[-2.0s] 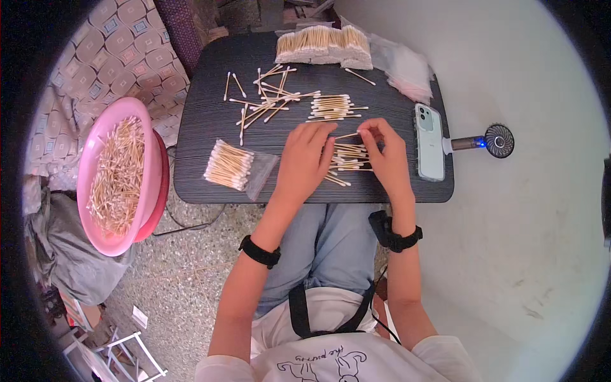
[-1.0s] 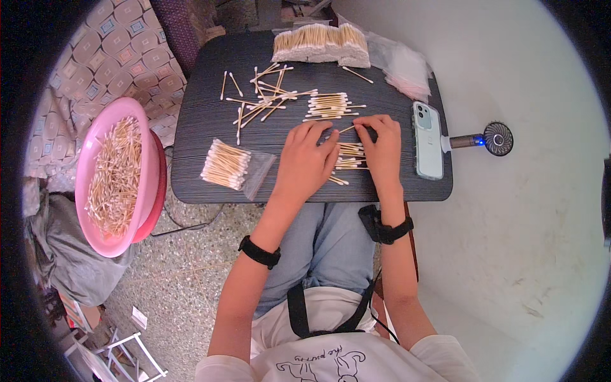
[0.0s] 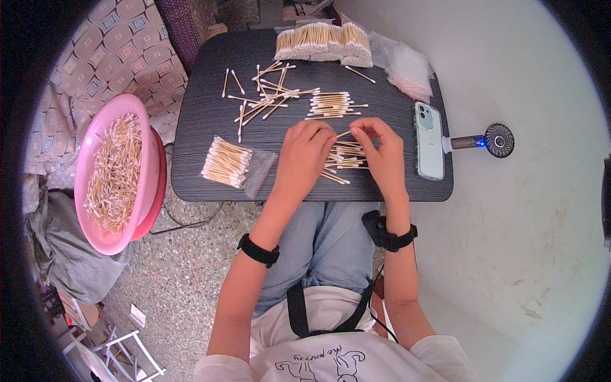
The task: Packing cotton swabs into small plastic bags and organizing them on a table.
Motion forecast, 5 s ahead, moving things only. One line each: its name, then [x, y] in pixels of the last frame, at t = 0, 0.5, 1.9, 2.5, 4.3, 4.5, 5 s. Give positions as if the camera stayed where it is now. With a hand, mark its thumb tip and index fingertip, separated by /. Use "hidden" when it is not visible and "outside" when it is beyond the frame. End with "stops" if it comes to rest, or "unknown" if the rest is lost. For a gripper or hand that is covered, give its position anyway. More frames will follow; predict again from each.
left hand: [333, 143]/[332, 134] [333, 141]/[332, 134] [331, 145]/[334, 138] [332, 144]/[333, 136] [335, 142]/[335, 132] [320, 134]/[323, 122] [319, 138]/[326, 131]

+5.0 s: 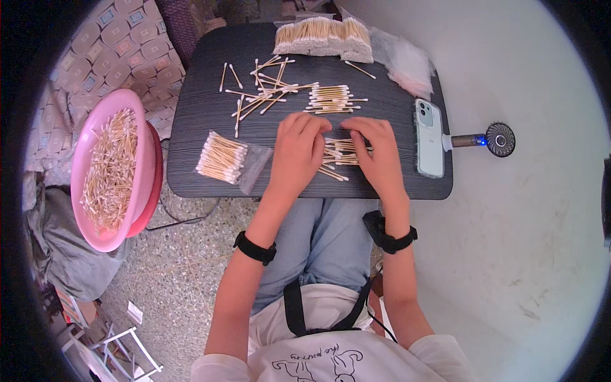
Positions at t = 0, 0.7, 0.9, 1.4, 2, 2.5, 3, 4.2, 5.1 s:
left hand: [318, 133]/[325, 126] [323, 141]/[335, 124] [322, 142]/[335, 124] [318, 142]/[338, 124] [318, 142]/[335, 119] [319, 141]/[331, 124] [325, 143]/[337, 127] [316, 138]/[333, 125] [309, 170]/[318, 151]
right hand: [354, 138]/[345, 125] [353, 133]/[353, 126] [356, 133]/[355, 125] [356, 132]/[354, 123] [370, 135]/[369, 125] [360, 135]/[356, 120] [365, 131]/[356, 122] [360, 138]/[348, 127] [338, 149]/[338, 143]

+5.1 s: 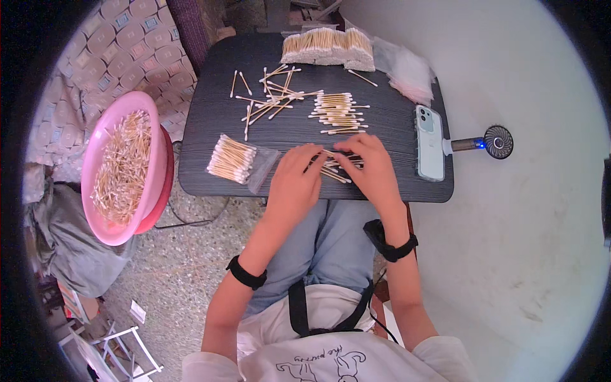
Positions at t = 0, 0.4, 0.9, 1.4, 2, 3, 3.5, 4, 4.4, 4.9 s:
left hand: [314, 173]/[323, 155] [314, 171]/[326, 148] [330, 164]/[330, 139] [333, 162]/[329, 134] [335, 163]/[334, 137] [334, 161]/[335, 134] [335, 166]/[335, 143] [329, 168]/[337, 150] [318, 164]/[330, 147] [319, 166]/[329, 154]
right hand: [342, 153]/[342, 147] [340, 154]/[341, 151] [354, 145]/[351, 137] [362, 148]/[355, 134] [357, 154]/[348, 134] [360, 152]/[352, 141] [364, 169]/[361, 154] [352, 164]/[353, 156] [345, 172]/[351, 167] [353, 164]/[353, 156]

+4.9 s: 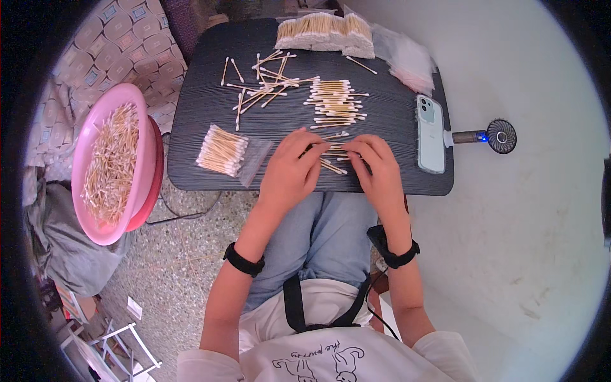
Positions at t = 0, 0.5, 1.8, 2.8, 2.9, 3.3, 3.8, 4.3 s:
bunch of cotton swabs: [334, 149] [332, 140] [335, 139] [338, 135] [338, 135] [337, 136] [337, 137] [336, 148]
left hand: [315, 157]/[325, 144] [317, 161]/[324, 146] [320, 152]/[323, 125] [328, 128]/[322, 100] [327, 127]/[321, 99] [332, 125]/[327, 97] [342, 148]/[335, 112] [330, 170]/[330, 133]
right hand: [351, 155]/[351, 147] [343, 153]/[338, 143] [358, 148]/[355, 133] [349, 125]/[361, 100] [351, 124]/[364, 99] [347, 123]/[361, 100] [341, 151]/[346, 117] [334, 171]/[343, 135]

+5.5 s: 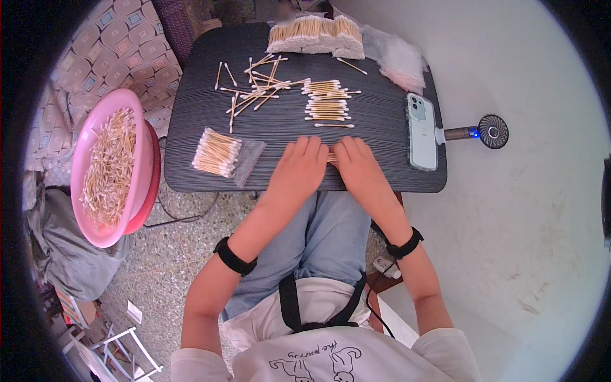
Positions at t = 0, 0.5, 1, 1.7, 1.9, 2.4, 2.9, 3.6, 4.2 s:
bunch of cotton swabs: [331, 155] [332, 157] [338, 174] [334, 202] [332, 200] [330, 204] [322, 205] [317, 213] [297, 187]
left hand: [319, 165]/[319, 153] [319, 163]/[320, 153] [328, 184]/[326, 176] [344, 213]/[340, 198] [347, 227]/[342, 192] [335, 226]/[334, 173] [318, 188]/[334, 181] [304, 179]/[319, 191] [252, 171]/[234, 137]
right hand: [335, 165]/[334, 155] [338, 166]/[336, 155] [335, 187]/[336, 155] [342, 174]/[336, 163] [324, 204]/[332, 185] [322, 216]/[324, 178] [334, 202]/[334, 190] [319, 225]/[317, 199] [308, 197]/[303, 180]

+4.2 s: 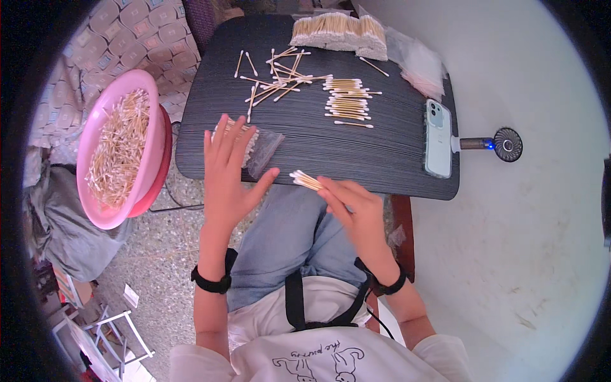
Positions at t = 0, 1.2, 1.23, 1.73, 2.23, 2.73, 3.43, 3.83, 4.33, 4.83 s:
bunch of cotton swabs: [313, 183] [277, 160] [277, 160] [280, 159] [275, 162] [270, 165] hidden hidden hidden hidden
left hand: [268, 163]/[253, 128] [269, 170]/[273, 139] [269, 171]/[273, 140] [267, 168]/[270, 141] [268, 168]/[272, 142] [257, 167]/[269, 149] [270, 169]/[267, 141] [273, 167]/[269, 143] [276, 167]/[275, 147] [271, 164]/[272, 148]
right hand: [323, 195]/[319, 177] [284, 162]/[278, 159] [283, 162]/[278, 159] [276, 158]/[279, 146] [275, 160]/[277, 155] [275, 177]/[279, 144] [279, 161]/[283, 154] stops

